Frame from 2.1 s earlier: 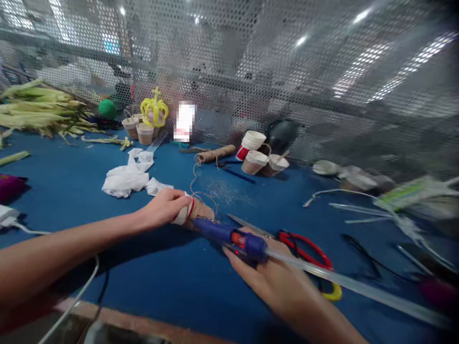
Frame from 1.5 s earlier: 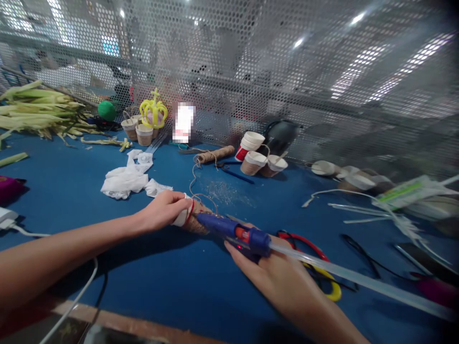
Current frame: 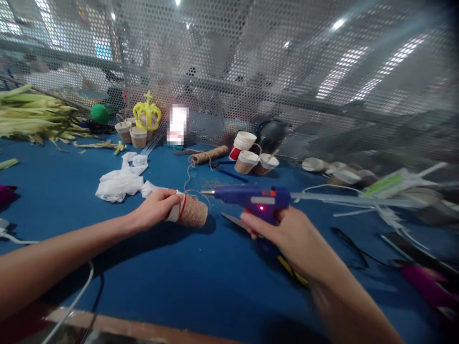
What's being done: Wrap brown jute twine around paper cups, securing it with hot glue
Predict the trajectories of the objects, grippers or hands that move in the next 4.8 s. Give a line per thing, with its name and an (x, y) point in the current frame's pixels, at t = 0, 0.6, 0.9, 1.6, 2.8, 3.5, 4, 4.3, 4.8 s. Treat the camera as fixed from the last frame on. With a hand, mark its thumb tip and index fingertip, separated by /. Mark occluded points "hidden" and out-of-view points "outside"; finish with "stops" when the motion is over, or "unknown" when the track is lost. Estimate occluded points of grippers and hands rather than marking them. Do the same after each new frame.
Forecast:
twine-wrapped paper cup: (189, 210) (192, 216) (194, 220) (190, 240) (190, 242) (192, 241) (192, 236) (192, 237) (192, 241)
blue hot glue gun: (255, 201) (234, 181) (234, 186) stops
strand of brown jute twine: (186, 183) (186, 183) (186, 183) (205, 201) (204, 201) (202, 201) (204, 200) (203, 199) (201, 197)
left hand: (185, 197)/(181, 209) (189, 201)/(188, 217) (191, 206)/(188, 221) (195, 207)/(188, 223) (195, 208)/(180, 223) (193, 207)/(177, 222) (191, 205)/(175, 221) (190, 206)/(174, 221) (190, 211)/(173, 226)
right hand: (240, 213)/(246, 222) (231, 181)/(241, 191) (209, 195)/(204, 191) (211, 205)/(214, 212) (212, 205)/(212, 212) (209, 206)/(211, 213) (211, 204)/(213, 212) (209, 206)/(211, 213) (203, 210)/(205, 219)

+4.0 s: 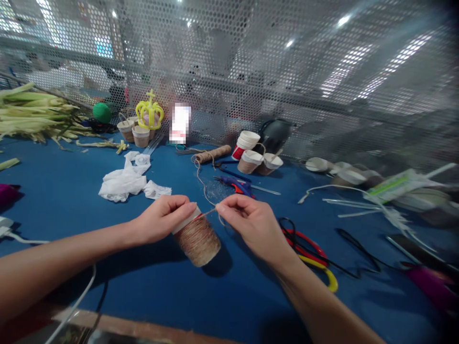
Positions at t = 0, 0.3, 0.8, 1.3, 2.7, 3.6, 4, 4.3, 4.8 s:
twine-wrapped paper cup: (197, 237) (197, 238) (198, 243) (195, 226) (206, 235) (207, 243) (207, 243) (207, 241) (214, 248)
strand of brown jute twine: (209, 201) (208, 200) (207, 198) (205, 194) (207, 200) (210, 201) (211, 200) (209, 200) (196, 199)
left hand: (196, 206)/(180, 222) (195, 207)/(179, 222) (195, 211)/(178, 226) (189, 193)/(180, 211) (197, 249)/(205, 233) (202, 246)/(202, 237) (201, 238)/(204, 235) (202, 239)/(205, 235) (209, 248)/(211, 244)
right hand: (216, 205)/(218, 213) (214, 206)/(216, 214) (208, 210)/(210, 219) (212, 204)/(211, 198) (215, 221)/(212, 222) (215, 218)/(214, 224) (215, 219)/(214, 225) (215, 215)/(214, 220) (196, 190)/(187, 193)

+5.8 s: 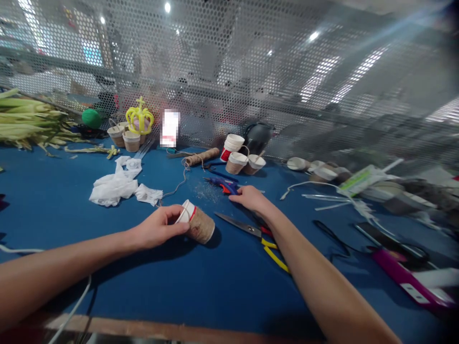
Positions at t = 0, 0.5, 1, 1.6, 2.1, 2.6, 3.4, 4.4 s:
twine-wrapped paper cup: (197, 224) (195, 219) (191, 215) (191, 214) (190, 215) (190, 215) (191, 216) (193, 219)
blue hot glue gun: (227, 186) (243, 187) (234, 216) (231, 220) (231, 224) (231, 223) (232, 221) (236, 217)
left hand: (195, 227)/(193, 226) (188, 223)/(189, 225) (187, 217)/(191, 216) (188, 217)/(192, 214) (188, 220)/(194, 214) (188, 221)/(195, 215) stops
right hand: (228, 193)/(231, 196) (231, 201)/(232, 205) (225, 229)/(224, 235) (227, 231)/(220, 231) (224, 234)/(226, 240) unknown

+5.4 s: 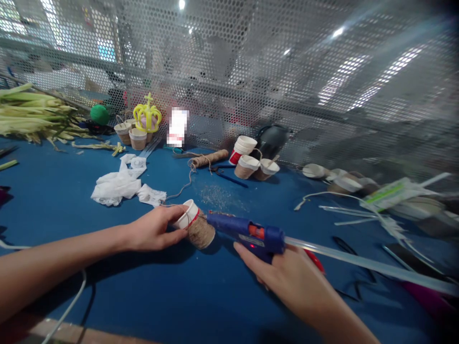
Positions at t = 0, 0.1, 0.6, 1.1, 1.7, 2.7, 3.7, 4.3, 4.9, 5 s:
blue hot glue gun: (250, 234) (250, 235) (250, 235) (248, 238) (246, 241) hidden (250, 230) (249, 237) (238, 248) (239, 247)
right hand: (240, 239)/(236, 248) (242, 239)/(237, 247) (244, 244)/(232, 247) (243, 242)/(229, 247) (241, 245)/(226, 240) unknown

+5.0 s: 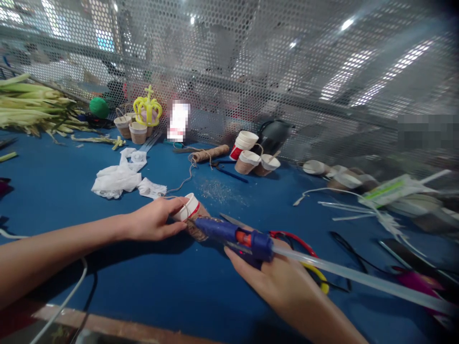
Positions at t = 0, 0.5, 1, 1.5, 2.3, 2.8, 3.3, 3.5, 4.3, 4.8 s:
twine-wrapped paper cup: (193, 215) (197, 219) (196, 219) (196, 218) (199, 224) (201, 227) (203, 230) (203, 231) (203, 232) (197, 232)
blue hot glue gun: (239, 239) (250, 220) (257, 182) (231, 184) (236, 191) stops
strand of brown jute twine: (183, 183) (183, 183) (183, 183) (183, 183) (204, 186) (214, 193) (212, 194) (212, 195) (206, 195) (199, 196)
left hand: (186, 226)/(195, 214) (185, 227)/(196, 213) (186, 223)/(195, 211) (186, 222)/(195, 211) (190, 223)/(198, 209) (191, 225)/(200, 210) (191, 227)/(202, 212) (192, 229)/(201, 213) (191, 230)/(202, 214) (190, 232)/(186, 232)
right hand: (231, 244)/(227, 249) (235, 230)/(241, 244) (247, 185)/(250, 193) (232, 182)/(234, 191) (208, 188)/(209, 194) (221, 198)/(222, 204) (220, 200)/(220, 206) (218, 202)/(218, 207) (215, 204)/(213, 214) (207, 209)/(206, 214)

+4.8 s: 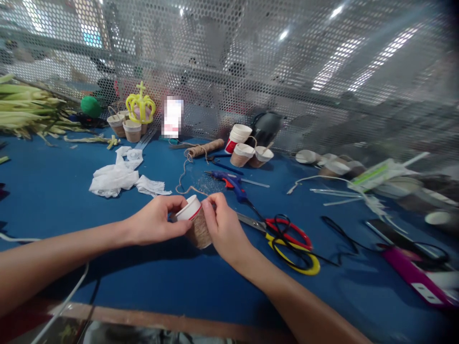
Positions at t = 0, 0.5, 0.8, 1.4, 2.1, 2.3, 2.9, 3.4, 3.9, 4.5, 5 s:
strand of brown jute twine: (196, 189) (195, 191) (194, 193) (190, 195) (192, 193) (192, 192) (193, 191) (196, 190) (195, 192) (178, 186) (178, 186)
left hand: (189, 224)/(185, 224) (186, 225)/(186, 226) (188, 226)/(189, 226) (192, 225)/(196, 224) (192, 236)/(194, 225) (190, 237)/(192, 227) (191, 235)/(195, 226) (187, 233)/(197, 224) (196, 235)/(195, 226) (193, 229)/(195, 221) (192, 228)/(195, 222)
right hand: (205, 201)/(204, 207) (203, 202)/(204, 208) (202, 205)/(202, 210) (199, 207)/(199, 212) (205, 205)/(204, 210) (205, 204)/(203, 209) (202, 202)/(203, 209) (205, 200)/(206, 207) (202, 203)/(204, 210) (194, 220)/(191, 202) (193, 219)/(190, 203)

